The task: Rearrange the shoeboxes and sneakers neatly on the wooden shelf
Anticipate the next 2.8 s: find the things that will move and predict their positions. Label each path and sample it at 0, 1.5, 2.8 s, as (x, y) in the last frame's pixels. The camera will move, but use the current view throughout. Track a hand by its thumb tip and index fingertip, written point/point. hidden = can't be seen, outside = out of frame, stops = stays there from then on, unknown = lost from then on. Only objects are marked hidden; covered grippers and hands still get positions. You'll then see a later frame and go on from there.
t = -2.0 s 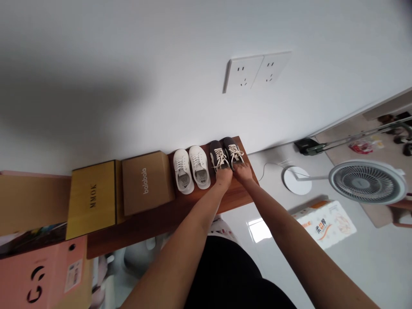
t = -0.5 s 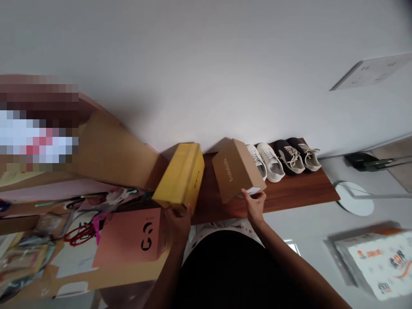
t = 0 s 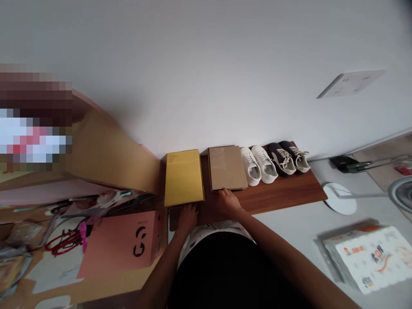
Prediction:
left hand: (199, 213)/(199, 207) (252, 177)/(251, 174) (259, 197)/(259, 194)
right hand: (222, 204)/(218, 197) (280, 175)/(277, 173) unknown

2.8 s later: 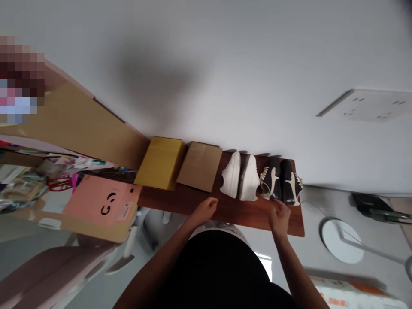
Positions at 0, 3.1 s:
left hand: (216, 207)/(219, 204) (139, 169)/(146, 173)

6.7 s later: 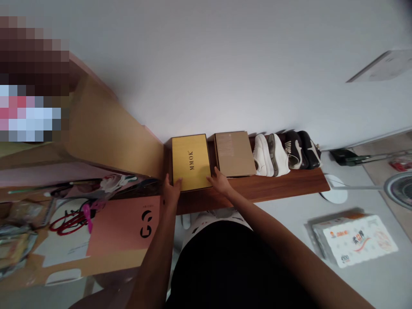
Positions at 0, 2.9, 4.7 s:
left hand: (181, 178)/(170, 173) (224, 167)/(220, 167) (223, 167)/(214, 162)
right hand: (208, 176)/(213, 166) (256, 165)/(256, 153) (247, 163)/(245, 159)

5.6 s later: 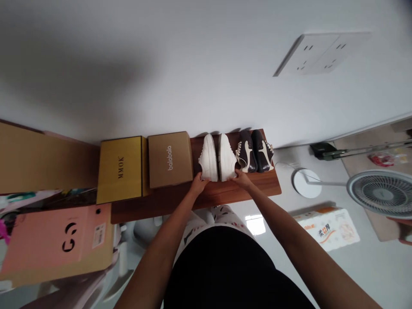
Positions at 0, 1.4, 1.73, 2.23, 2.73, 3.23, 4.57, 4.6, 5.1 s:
left hand: (210, 179)/(207, 175) (211, 177)/(210, 174) (211, 175)/(210, 174) (211, 174)/(210, 174) (217, 175)/(215, 167) (245, 176)/(242, 168) unknown
right hand: (228, 178)/(232, 177) (221, 175)/(221, 172) (220, 174)/(219, 172) (219, 173)/(217, 172) (226, 175)/(225, 170) (263, 172)/(268, 164) (262, 166)/(259, 164) (261, 166)/(259, 164) (255, 162)/(255, 156)

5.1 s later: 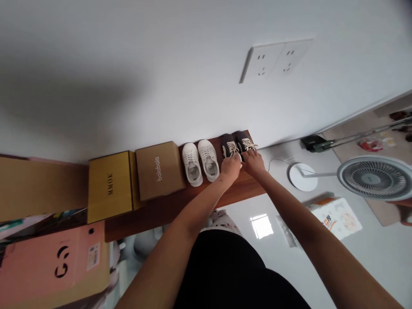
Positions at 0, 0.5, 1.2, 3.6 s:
yellow shoebox: (112, 185) (112, 185) (97, 195) (113, 186)
left hand: (237, 164)/(236, 158) (169, 206)/(171, 198) (93, 221)/(93, 218) unknown
right hand: (242, 163)/(242, 157) (194, 197)/(194, 191) (165, 196)/(177, 192) unknown

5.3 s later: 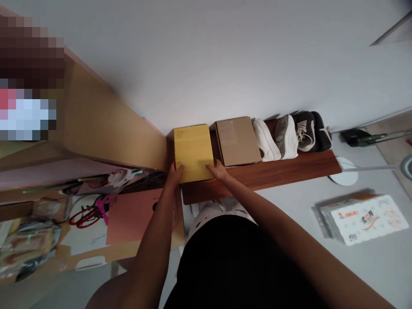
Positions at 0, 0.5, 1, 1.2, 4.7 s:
left hand: (184, 165)/(179, 161) (183, 164)/(183, 163) (178, 165)/(185, 166) (174, 167)/(183, 168) (185, 166)/(177, 164)

